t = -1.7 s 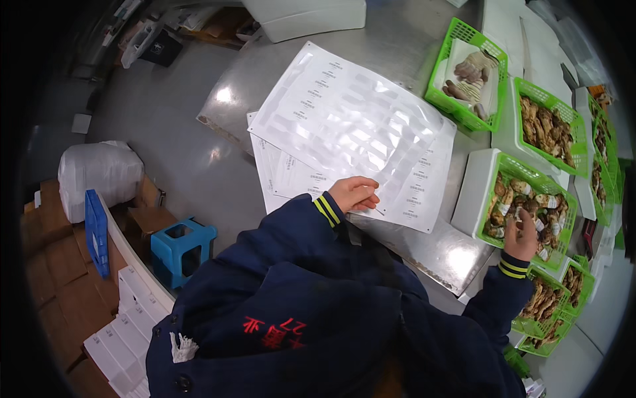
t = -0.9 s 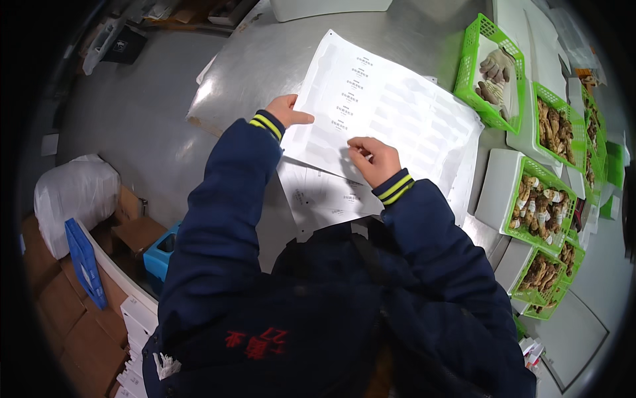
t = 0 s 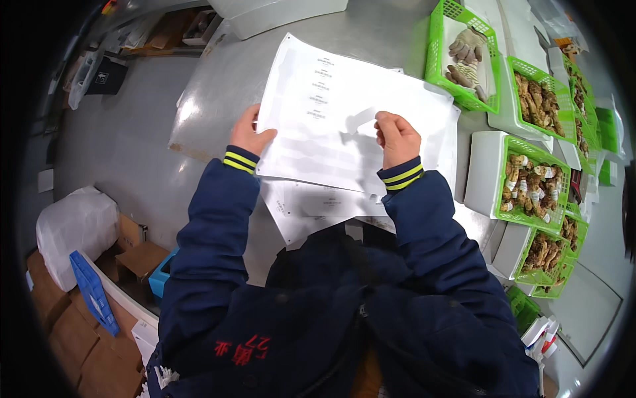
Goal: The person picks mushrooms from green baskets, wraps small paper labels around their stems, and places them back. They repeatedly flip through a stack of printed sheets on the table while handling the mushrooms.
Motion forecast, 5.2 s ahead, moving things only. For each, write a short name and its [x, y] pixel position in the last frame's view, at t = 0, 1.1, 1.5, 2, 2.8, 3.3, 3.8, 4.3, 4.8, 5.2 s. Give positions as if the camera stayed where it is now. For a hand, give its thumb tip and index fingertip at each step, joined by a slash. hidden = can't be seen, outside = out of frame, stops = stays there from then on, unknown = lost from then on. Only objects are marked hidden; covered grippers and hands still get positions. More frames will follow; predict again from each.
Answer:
white sheet of printed labels: [353, 119] [367, 117] stops
white paper label strip: [364, 118] [507, 200] [534, 201] [544, 204] [536, 178] [520, 175] [523, 175] [538, 178] [523, 177] [520, 175]
large-capped matsutake mushroom: hidden [511, 181] [511, 181] [504, 176] [523, 167] [530, 173] stops
left hand: [268, 130]/[262, 107] [498, 203]/[495, 200] [502, 184]/[503, 167] [503, 174]/[502, 157] [520, 178]/[517, 161] [527, 172]/[521, 162] [530, 176]/[521, 165] [524, 175]/[520, 161] [526, 170]/[524, 177] [524, 166]/[525, 178]
right hand: [381, 118]/[374, 118] [520, 214]/[522, 211] [539, 225]/[538, 225] [542, 225]/[541, 226] [545, 205]/[542, 203] [535, 196]/[532, 196] [535, 195]/[532, 195] [547, 203]/[543, 200] [538, 200]/[535, 199] [534, 196]/[531, 197]

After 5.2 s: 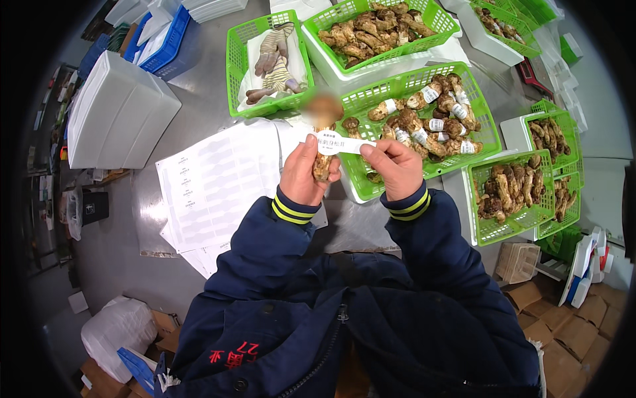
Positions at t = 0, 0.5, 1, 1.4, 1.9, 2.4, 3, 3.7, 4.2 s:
white paper label strip: [330, 142] [324, 147] [328, 150] [329, 151] [347, 147] [346, 146] [341, 140] [328, 171] [352, 147]
large-capped matsutake mushroom: [324, 138] [326, 140] [334, 138] [334, 138] [355, 132] [352, 131] [341, 132] [326, 164] [350, 145]
left hand: [306, 135]/[331, 142] [307, 137]/[331, 140] [317, 137]/[350, 139] [318, 136]/[348, 140] [337, 136]/[330, 111] [334, 140]/[334, 133] [322, 136]/[317, 122] [311, 167]/[345, 161] [322, 138]/[344, 138]
right hand: [365, 150]/[367, 153] [349, 152]/[352, 157] [346, 152]/[351, 154] [348, 151]/[352, 150] [338, 163]/[342, 144] [339, 159]/[346, 147] [346, 157]/[349, 135] [348, 172]/[316, 173] [347, 167]/[343, 158]

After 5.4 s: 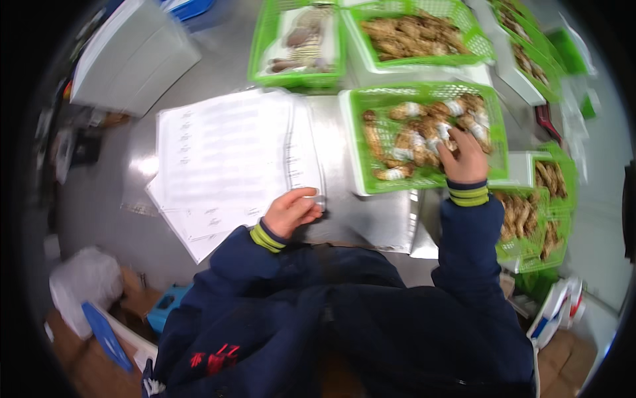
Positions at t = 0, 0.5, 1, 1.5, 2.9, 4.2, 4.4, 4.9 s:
white sheet of printed labels: [224, 151] [224, 151] [220, 147] [193, 148] [229, 141] stops
white paper label strip: [184, 161] [184, 161] [184, 161] [169, 175] [342, 159] [461, 155] [469, 149] [424, 117]
slender matsutake mushroom: [373, 135] [373, 135] [373, 135] [373, 135] [373, 135] [376, 144] [379, 132] [333, 149]
left hand: [308, 199]/[316, 193] [204, 190]/[202, 182] [174, 167]/[175, 163] [161, 180]/[169, 172] [309, 170]/[309, 167] [369, 117]/[375, 111] [369, 131]/[379, 102] [328, 132]/[343, 134]
right hand: [443, 145]/[452, 130] [254, 189]/[269, 195] [238, 195]/[244, 185] [169, 176]/[171, 173] [383, 170]/[381, 150] [470, 186]/[472, 181] [477, 183]/[479, 177] [450, 150]/[451, 142]

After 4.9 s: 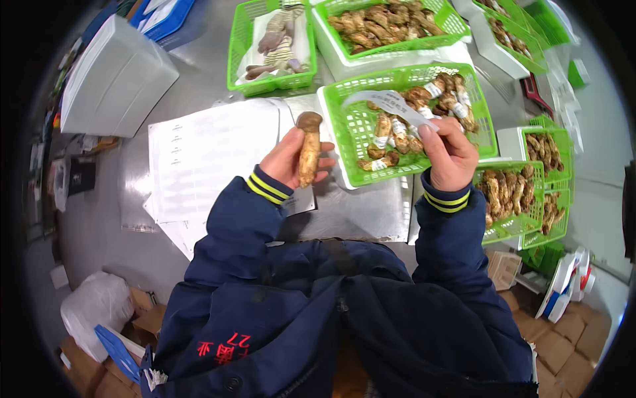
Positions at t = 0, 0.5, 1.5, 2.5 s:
white paper label strip: [390, 102] [328, 129] [316, 145] [322, 136]
slender matsutake mushroom: [309, 148] [305, 139] [313, 141] [325, 128]
left hand: [302, 132]/[319, 132] [313, 155]/[316, 131] [291, 129]/[327, 142] [303, 118]/[331, 117]
right hand: [422, 132]/[422, 124] [364, 146]/[362, 145] [339, 146]/[340, 143] [335, 145]/[353, 127]

